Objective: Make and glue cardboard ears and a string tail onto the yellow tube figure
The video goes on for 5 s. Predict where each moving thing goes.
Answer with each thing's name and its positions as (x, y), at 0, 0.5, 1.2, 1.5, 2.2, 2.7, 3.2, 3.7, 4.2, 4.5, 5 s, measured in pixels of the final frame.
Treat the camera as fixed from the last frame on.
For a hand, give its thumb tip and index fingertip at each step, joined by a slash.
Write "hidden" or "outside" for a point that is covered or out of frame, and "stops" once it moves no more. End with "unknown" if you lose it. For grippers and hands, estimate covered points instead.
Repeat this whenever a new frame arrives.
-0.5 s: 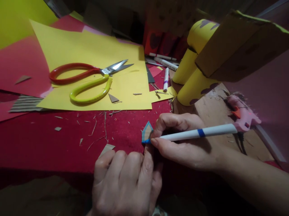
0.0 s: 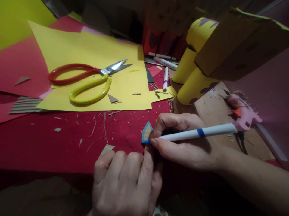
white marker with blue band: (192, 134) (194, 132) (196, 131) (195, 132) (200, 128) (194, 132) (194, 129) (195, 126) (203, 121) (204, 121) (209, 116)
left hand: (154, 164)/(150, 155) (154, 164)/(150, 151) (154, 163)/(150, 148) (154, 164)/(149, 151) (156, 163)/(151, 144) (156, 164)/(150, 146) (156, 163)/(150, 145) (155, 162)/(150, 143) (156, 163)/(152, 143) stops
right hand: (157, 147)/(159, 147) (158, 144)/(161, 144) (159, 144)/(163, 143) (159, 144)/(161, 144) (159, 135)/(164, 137) (159, 140)/(161, 141) (157, 137)/(160, 137) (157, 128)/(161, 130) (163, 124)/(168, 128) (163, 124)/(170, 126) (165, 118)/(172, 121)

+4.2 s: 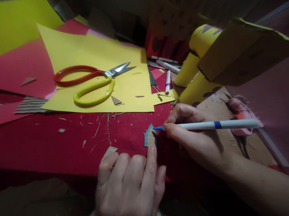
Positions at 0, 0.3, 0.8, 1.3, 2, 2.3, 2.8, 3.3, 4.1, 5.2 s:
white marker with blue band: (207, 125) (208, 125) (213, 120) (213, 118) (200, 114) (197, 115) (201, 120) (216, 113) (244, 97) (209, 101)
small white marker cap: hidden hidden hidden hidden hidden hidden hidden hidden (154, 86) (158, 96)
left hand: (158, 166)/(154, 145) (157, 165)/(154, 145) (157, 164)/(155, 144) (152, 152)/(152, 130) (147, 147)/(153, 119) (150, 147)/(156, 126) (152, 145)/(152, 131) (139, 100)/(142, 95) (165, 96)/(161, 92) (164, 98)/(159, 102)
right hand: (166, 127)/(171, 131) (166, 127)/(173, 129) (169, 121)/(175, 124) (174, 105)/(173, 110) (172, 112)/(173, 108) (169, 110)/(169, 107) (170, 112)/(170, 111) (182, 106)/(186, 104) (202, 84)/(205, 90) (181, 95)/(182, 98)

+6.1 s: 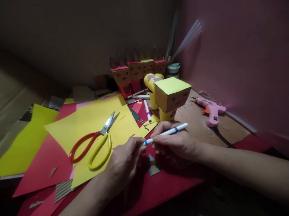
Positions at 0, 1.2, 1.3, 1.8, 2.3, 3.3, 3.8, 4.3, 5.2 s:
white marker with blue band: (168, 133) (136, 114) (132, 109) (111, 119) (119, 122) (122, 120) (124, 121) (139, 132) (130, 122)
blue-edged cardboard ear: (154, 166) (154, 166) (154, 166) (154, 166) (156, 168) (159, 170) (158, 158) (155, 143) (149, 156)
left hand: (144, 147)/(146, 146) (131, 127)/(132, 130) (129, 125)/(130, 125) (130, 132)/(129, 130) (136, 133)/(133, 132) (137, 134)/(134, 135) (139, 135)/(136, 138) (153, 146)/(149, 150) (132, 130)/(131, 135)
right hand: (153, 139)/(156, 140) (158, 175)/(143, 157) (159, 175)/(142, 157) (160, 175)/(143, 162) (160, 175)/(146, 164) (167, 170)/(161, 169) (165, 159)/(158, 161) (155, 145)/(151, 134) (156, 157)/(152, 159)

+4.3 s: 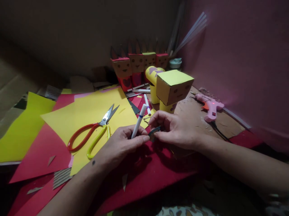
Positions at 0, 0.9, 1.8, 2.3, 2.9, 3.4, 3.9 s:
white marker with blue band: (138, 123) (129, 114) (143, 112) stops
blue-edged cardboard ear: (154, 133) (149, 145) (148, 157) (155, 127) (137, 119) (129, 106) (136, 111)
left hand: (152, 136)/(148, 141) (132, 121)/(130, 127) (140, 108)/(139, 108) (142, 117)/(142, 122) (139, 122)/(136, 125) (128, 110)/(127, 110) (137, 115)/(135, 115)
right hand: (154, 136)/(150, 125) (154, 147)/(150, 149) (149, 157)/(146, 158) (154, 132)/(150, 127) (151, 138)/(150, 134) (155, 176)/(158, 173) (205, 129)/(202, 133)

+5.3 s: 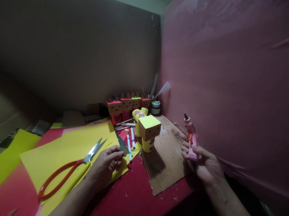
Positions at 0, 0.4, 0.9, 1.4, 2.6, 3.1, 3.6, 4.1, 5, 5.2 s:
blue-edged cardboard ear: (124, 149) (124, 147) (135, 146) (122, 171) (122, 171) hidden hidden hidden hidden hidden
pink hot glue gun: (191, 135) (196, 116) (179, 108) (174, 108) (175, 113) (176, 114) (171, 116) stops
left hand: (126, 152)/(122, 151) (127, 151)/(123, 151) (132, 147)/(132, 150) unknown
right hand: (190, 147)/(190, 144) (191, 132)/(187, 128) (176, 119)/(172, 115) (171, 118)/(168, 117) (175, 116)/(172, 126) (174, 117)/(172, 131) (169, 120)/(171, 134) (168, 121)/(172, 136) (170, 120)/(175, 135) (169, 120)/(176, 135)

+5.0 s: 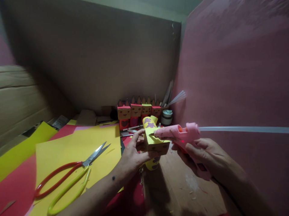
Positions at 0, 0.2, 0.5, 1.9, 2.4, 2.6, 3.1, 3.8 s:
pink hot glue gun: (185, 136) (186, 136) (186, 136) (203, 137) (200, 136) (199, 136) (198, 137) (202, 138)
right hand: (181, 141)/(187, 162) (181, 141)/(189, 163) (182, 142)/(194, 165) (198, 141)/(193, 159) (196, 138)/(192, 159) (195, 139)/(193, 159) (193, 142)/(193, 160) (198, 143)/(202, 163)

